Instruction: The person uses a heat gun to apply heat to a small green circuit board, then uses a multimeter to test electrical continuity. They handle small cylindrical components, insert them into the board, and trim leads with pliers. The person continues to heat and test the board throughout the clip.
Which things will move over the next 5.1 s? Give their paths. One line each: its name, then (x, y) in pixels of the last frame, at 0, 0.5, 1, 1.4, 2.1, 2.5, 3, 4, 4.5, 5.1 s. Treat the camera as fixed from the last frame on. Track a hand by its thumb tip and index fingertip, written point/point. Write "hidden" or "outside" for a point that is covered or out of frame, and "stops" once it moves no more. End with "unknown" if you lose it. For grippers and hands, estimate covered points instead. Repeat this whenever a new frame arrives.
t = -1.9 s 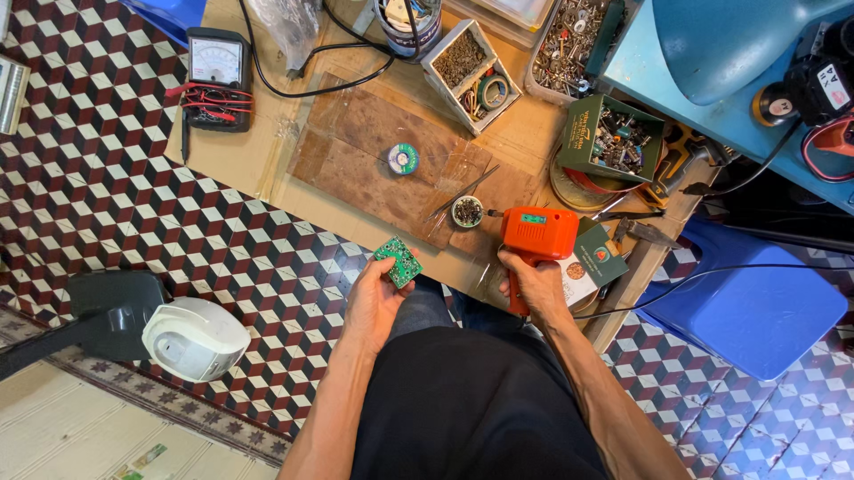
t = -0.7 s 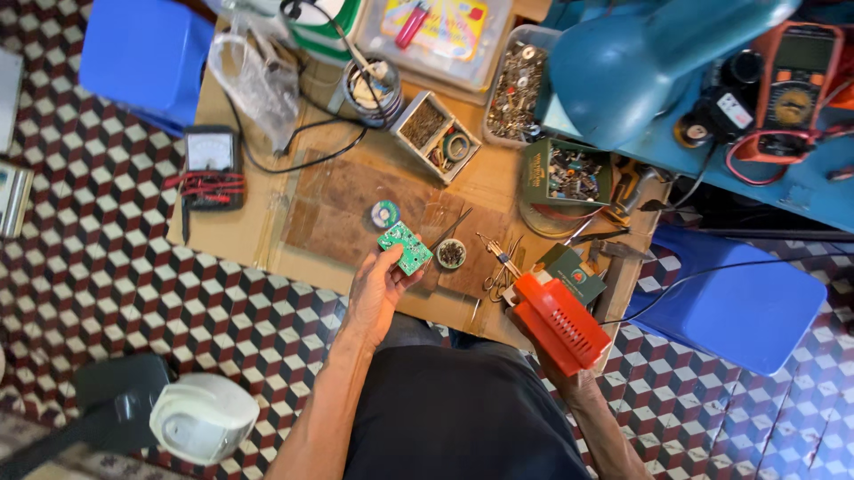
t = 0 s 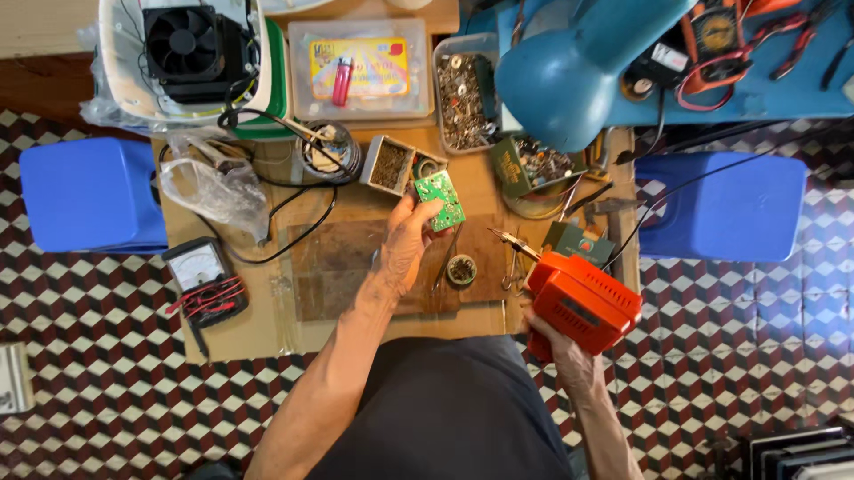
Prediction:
small green circuit board: (440, 200) (422, 232) (474, 171) (469, 161) (465, 166) (467, 168) stops
orange soldering gun: (582, 303) (519, 302) (582, 243) (574, 223) (563, 221) (560, 217) stops
left hand: (437, 201)/(442, 183) (421, 236)/(427, 221) (474, 172)/(479, 153) (475, 162)/(472, 144) (472, 169)/(466, 154) (471, 171)/(466, 156) (472, 171)/(466, 156) (471, 175)/(461, 159) stops
right hand: (529, 313)/(528, 298) (488, 314)/(491, 313) (531, 248)/(532, 235) (526, 230)/(526, 221) (516, 230)/(518, 225) stops

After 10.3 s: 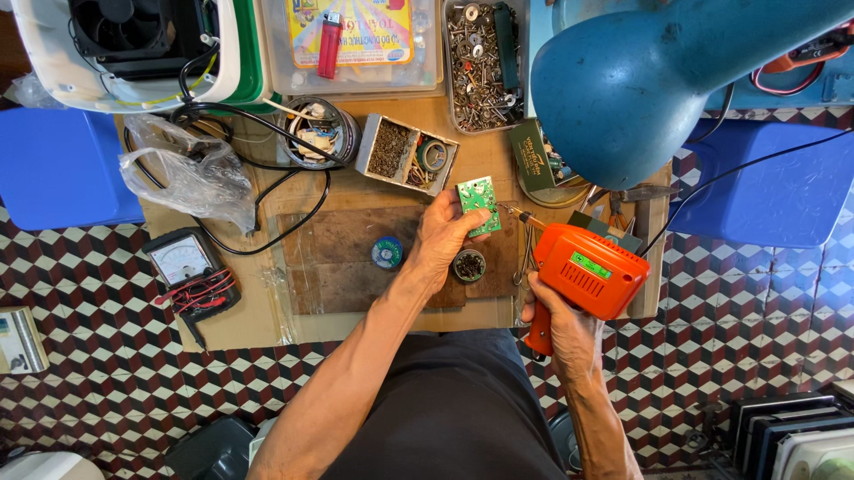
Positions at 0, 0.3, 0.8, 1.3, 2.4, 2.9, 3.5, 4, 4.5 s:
small green circuit board: (479, 207) (478, 210) (466, 212) (443, 230) (447, 256) stops
orange soldering gun: (588, 272) (596, 278) (614, 308) (606, 333) (617, 377) (583, 276) (603, 265) (616, 274) (616, 274)
small cylindrical component: hidden hidden hidden hidden hidden (541, 249) (523, 259) (546, 236) (550, 228)
left hand: (484, 213)/(474, 191) (483, 215)/(474, 196) (464, 218)/(477, 200) (444, 234)/(441, 211) (536, 206)/(521, 204) (549, 259)/(531, 252) (502, 264)/(514, 250) (528, 241)/(539, 231) (532, 233)/(542, 225)
right hand: (536, 282)/(536, 278) (542, 286)/(542, 279) (566, 309)/(567, 300) (562, 342)/(575, 328) (632, 383)/(655, 368) (637, 304)/(650, 280) (647, 301)/(667, 272) (568, 254)/(556, 232) (565, 242)/(557, 222)

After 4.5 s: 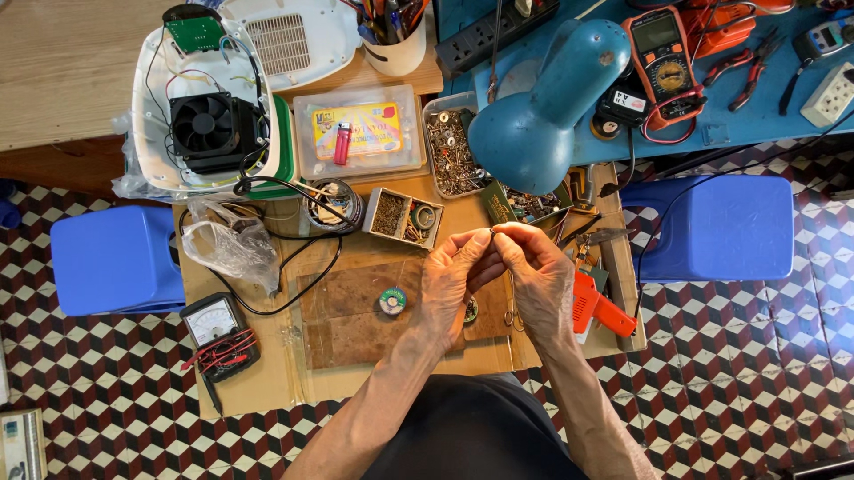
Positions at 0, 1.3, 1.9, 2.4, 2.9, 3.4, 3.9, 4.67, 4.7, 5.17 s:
small cylindrical component: (492, 232) (495, 217) (488, 217) (492, 230) (471, 276) hidden hidden hidden hidden hidden
orange digital multimeter: (664, 67) (664, 67) (664, 67) (664, 67) (664, 67) (664, 67) (664, 67) (664, 67) (664, 67) (686, 52)
left hand: (479, 235)/(489, 233) (484, 222)/(486, 206) (475, 220)/(479, 202) (480, 236)/(485, 222) (457, 281)/(459, 270) (385, 298)/(387, 292) (365, 232)/(372, 232) (461, 278)/(467, 276) (462, 285)/(468, 284) (471, 293)/(476, 279)
right hand: (504, 239)/(498, 228) (509, 221)/(503, 216) (501, 218)/(493, 215) (501, 229)/(493, 227) (481, 276)/(470, 279) (474, 297)/(468, 299) (364, 405)/(377, 408) (666, 192)/(678, 182) (691, 168)/(711, 152) (663, 112)/(720, 49)

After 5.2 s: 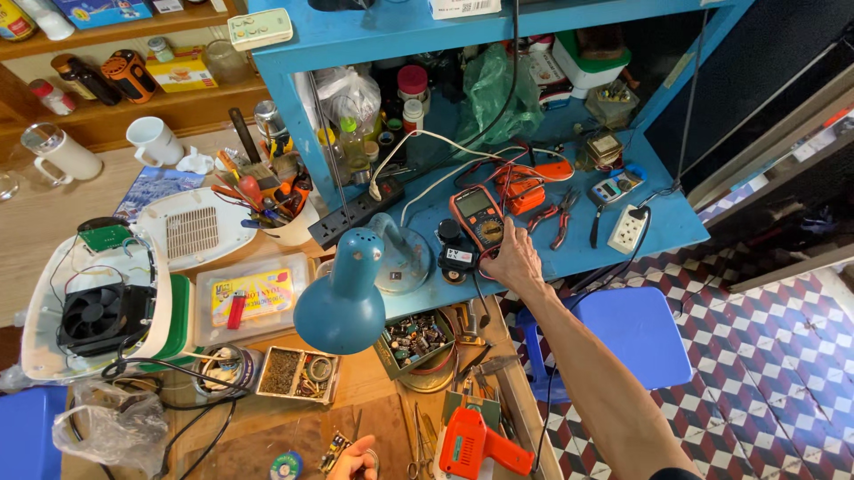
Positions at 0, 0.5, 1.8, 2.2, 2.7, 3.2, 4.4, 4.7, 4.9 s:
orange digital multimeter: (483, 221) (615, 169) outside (166, 414) (157, 465) outside outside outside (192, 478)
left hand: (362, 443)/(371, 426) (522, 318)/(505, 303) outside (160, 420)/(172, 399) (129, 476)/(179, 457) outside outside/(213, 456) outside/(198, 450) (162, 470)/(215, 471)
right hand: (484, 262)/(511, 216) (619, 250)/(641, 197) (544, 21)/(535, 46) (351, 401)/(358, 397) outside outside outside outside outside

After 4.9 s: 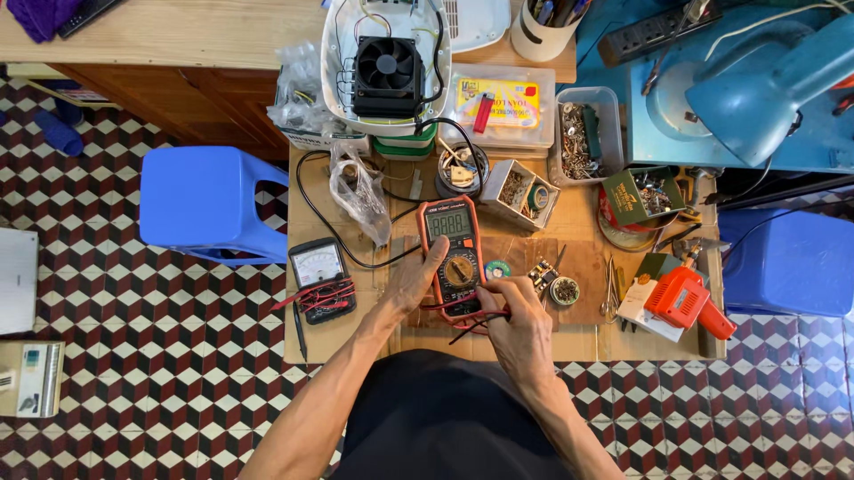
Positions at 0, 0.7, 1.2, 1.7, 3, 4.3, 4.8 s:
orange digital multimeter: (454, 260) (454, 258) (453, 260) (332, 323) (269, 50) (284, 74) (284, 74)
red and black test probes: (478, 317) (454, 313) (456, 313) (452, 324) (442, 293) (439, 278) (442, 290)
white appliance housing with black fan: (387, 60) (387, 60) (387, 60) (387, 60) (387, 60) (369, 55) (381, 11)
left hand: (443, 243)/(448, 264) (441, 253)/(444, 253) (449, 258)/(438, 253) (330, 314)/(342, 319) (271, 56)/(276, 69) (320, 86)/(311, 94) (323, 64)/(323, 89)
right hand: (479, 293)/(486, 284) (456, 278)/(473, 286) (460, 282)/(475, 290) (429, 348)/(433, 343) (428, 295)/(430, 288) (432, 275)/(430, 280) (435, 291)/(432, 285)

